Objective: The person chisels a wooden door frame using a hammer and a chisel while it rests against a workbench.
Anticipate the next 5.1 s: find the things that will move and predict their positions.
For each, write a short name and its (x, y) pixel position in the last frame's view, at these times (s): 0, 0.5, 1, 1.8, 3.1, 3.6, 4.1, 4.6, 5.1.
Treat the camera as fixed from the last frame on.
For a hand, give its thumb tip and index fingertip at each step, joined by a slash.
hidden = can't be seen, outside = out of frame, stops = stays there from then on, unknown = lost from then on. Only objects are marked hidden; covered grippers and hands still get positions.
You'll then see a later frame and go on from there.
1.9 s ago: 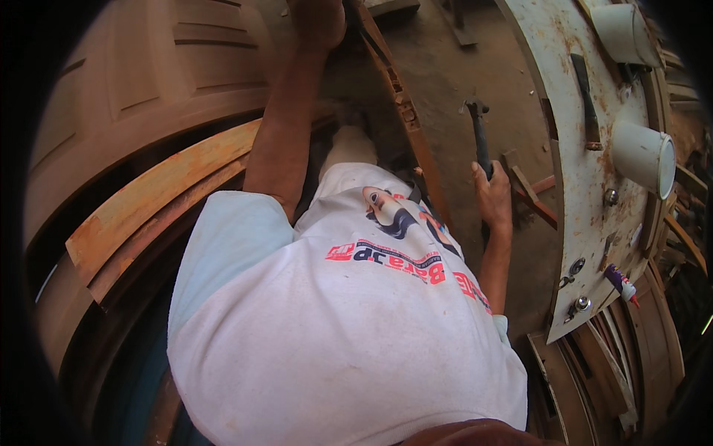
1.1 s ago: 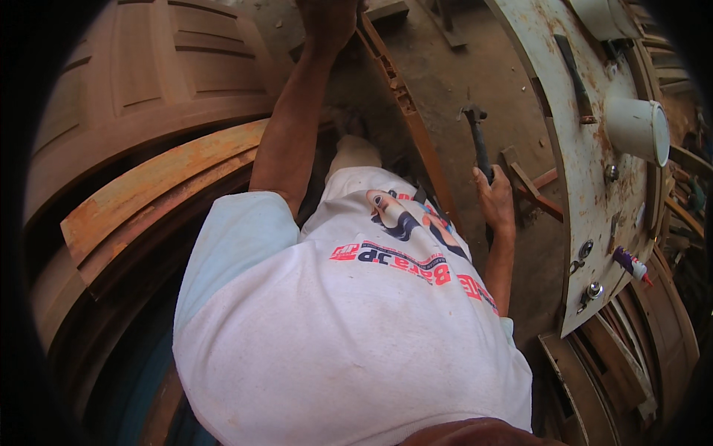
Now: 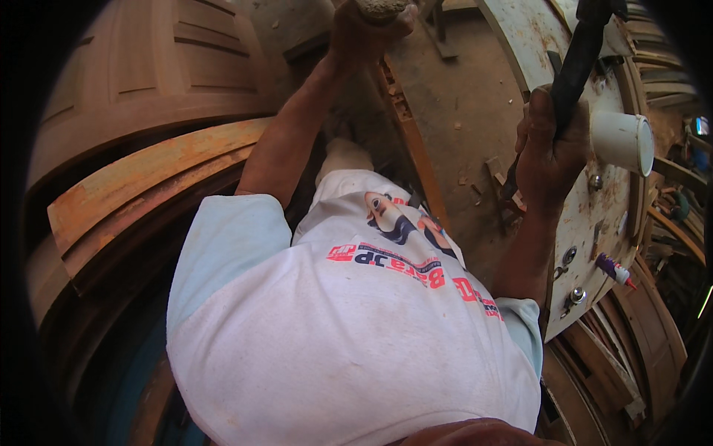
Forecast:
claw hammer with black handle: (569, 84) (630, 51) (555, 53) (515, 126) (500, 139) (498, 139) (529, 111) (489, 81) (470, 80)
chisel with worn wooden handle: (381, 13) (391, 11) (366, 6) (397, 38) (398, 24) (407, 26) (406, 32) (384, 34) (379, 28)
left hand: (404, 7)/(395, 6) (413, 15)/(402, 2) (394, 3)/(382, 10) (419, 40)/(390, 8) (442, 30)/outside (442, 42)/(446, 5) (428, 43)/(426, 27) (413, 34)/(412, 19) (402, 22)/(401, 10)
right hand: (523, 95)/(531, 99) (556, 42)/(560, 54) (528, 62)/(536, 71) (500, 141)/(503, 146) (488, 153)/(493, 160) (485, 152)/(491, 159) (496, 126)/(508, 122) (466, 105)/(489, 94) (465, 103)/(487, 98)

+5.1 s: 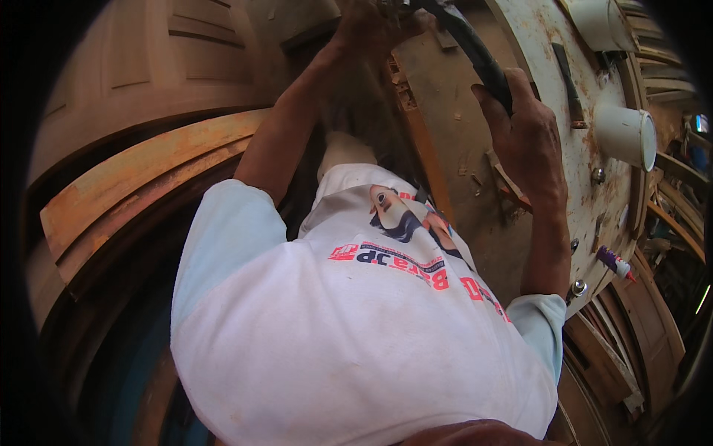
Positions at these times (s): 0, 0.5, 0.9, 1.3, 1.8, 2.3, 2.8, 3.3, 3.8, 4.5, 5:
claw hammer with black handle: (486, 69) (504, 75) (500, 86) (497, 88) (482, 83) (509, 84) (510, 81) (501, 94) (510, 96) (515, 95) (487, 95)
chisel with worn wooden handle: (390, 13) (396, 8) (401, 11) (399, 13) (386, 18) (390, 21) (395, 37) (392, 14) (382, 17) (390, 24) outside
left hand: (414, 8)/outside (419, 6)/outside (424, 12)/(418, 1) (423, 8)/(414, 0) (426, 25)/(425, 7) (418, 25)/(417, 10) outside (413, 12)/outside (414, 20)/(402, 25) (410, 38)/(406, 34) outside
right hand: (480, 92)/(502, 88) (488, 92)/(502, 93) (485, 102)/(500, 102) (482, 103)/(498, 103) (475, 103)/(497, 99) (481, 102)/(501, 93) (492, 94)/(509, 95) (487, 109)/(504, 105) (486, 116)/(506, 104) (483, 112)/(508, 107) (472, 109)/(489, 110)

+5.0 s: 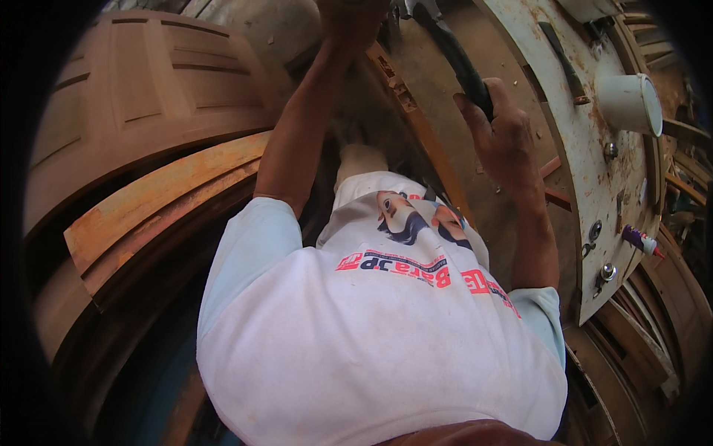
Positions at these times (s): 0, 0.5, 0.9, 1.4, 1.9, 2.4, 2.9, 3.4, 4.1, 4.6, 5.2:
claw hammer with black handle: (470, 80) (484, 84) (484, 82) (483, 85) (456, 55) (469, 50) (500, 64) (497, 72) (486, 77) (467, 61) (468, 60)
chisel with worn wooden handle: (354, 3) (366, 15) (375, 16) (372, 17) (365, 25) (371, 17) hidden hidden (330, 18) (366, 24) (326, 16)
left hand: outside (393, 3)/(382, 5) (402, 6)/outside (396, 6)/outside (386, 16)/(377, 7) (390, 19)/(383, 21) outside outside outside/(352, 4) (393, 16)/outside (366, 19)/(362, 22)
right hand: (458, 97)/(476, 94) (472, 98)/(487, 97) (473, 98)/(489, 98) (472, 100)/(487, 99) (456, 75)/(474, 64) (461, 74)/(480, 61) (484, 86)/(500, 84) (485, 94)/(499, 94) (475, 97)/(492, 92) (467, 79)/(485, 66) (461, 80)/(481, 73)

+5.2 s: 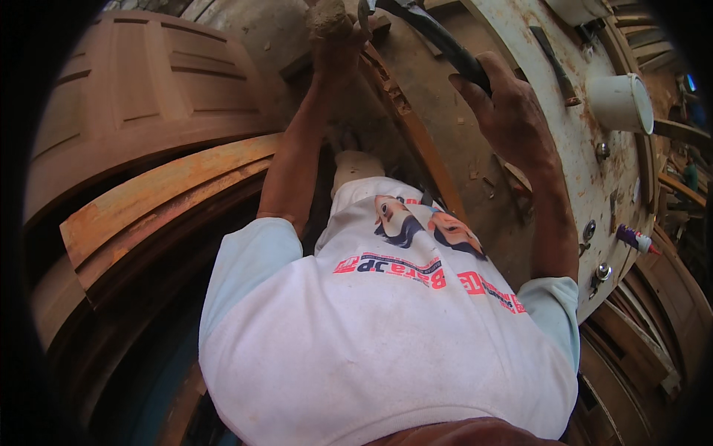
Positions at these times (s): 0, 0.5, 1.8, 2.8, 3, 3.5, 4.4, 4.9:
claw hammer with black handle: (463, 62) (473, 69) (507, 40) outside (449, 38) (448, 28) (523, 90) (515, 94)
chisel with worn wooden handle: (329, 20) (336, 20) (356, 27) (361, 14) (368, 25) (365, 15) (363, 48) (348, 39)
left hand: (367, 25)/(363, 27) (366, 16)/(361, 23) (387, 23)/(369, 28) (391, 20)/(377, 16) (391, 22)/(379, 16) (389, 16)/(377, 14) outside outside
right hand: (456, 81)/(475, 76) (466, 88)/(485, 86) (467, 54)/(491, 46) outside (459, 45)/(474, 31) (460, 28)/(478, 20) (513, 109)/(532, 108) (510, 111)/(525, 112)

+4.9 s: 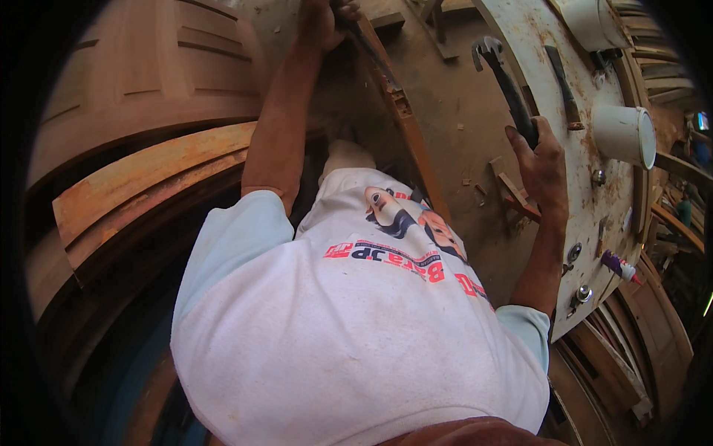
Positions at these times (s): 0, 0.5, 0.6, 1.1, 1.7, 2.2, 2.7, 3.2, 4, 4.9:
claw hammer with black handle: (518, 111) (500, 119) (500, 123) (496, 141) (485, 148) (480, 153) (480, 158) (478, 162) (471, 167) (473, 170)
chisel with worn wooden handle: (356, 36) (360, 40) (363, 45) (370, 53) (370, 38) (361, 35) (353, 33) (350, 32) (332, 24) (337, 27)
left hand: outside outside outside/(354, 1) (371, 6)/(362, 16) outside/(361, 4) outside/(340, 11) outside/(350, 13) outside/(347, 8) (358, 4)/(355, 11) (365, 10)/(359, 13)
right hand: (510, 129)/(525, 131) (496, 135)/(510, 139) (495, 139)/(510, 142) (492, 156)/(504, 159) (483, 163)/(496, 165) (477, 168)/(490, 169) (477, 171)/(489, 175) (477, 175)/(488, 177) (471, 180)/(481, 184) (471, 182)/(480, 186)

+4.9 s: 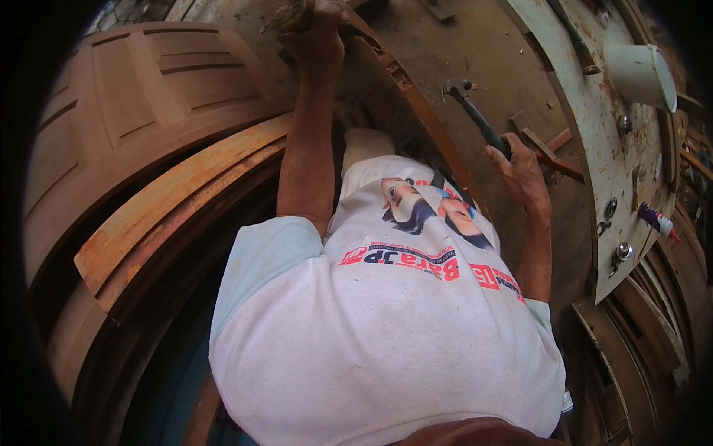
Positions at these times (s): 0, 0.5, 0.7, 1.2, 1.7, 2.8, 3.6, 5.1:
claw hammer with black handle: (490, 134) (489, 128) (489, 129) (487, 105) (492, 95) (454, 52) (486, 21) (437, 27)
chisel with worn wooden handle: (301, 16) (296, 15) (291, 12) (309, 25) (301, 20) (309, 17) (290, 27) (296, 33)
left hand: outside outside outside outside/(334, 8) outside/(328, 3) (345, 14)/(344, 19) (330, 3)/(322, 7) (316, 17)/(318, 25)
right hand: (491, 147)/(501, 150) (490, 143)/(501, 145) (489, 142)/(499, 142) (486, 122)/(498, 116) (489, 114)/(502, 104) (457, 80)/(468, 57) (460, 38)/(474, 2) (438, 52)/(437, 15)

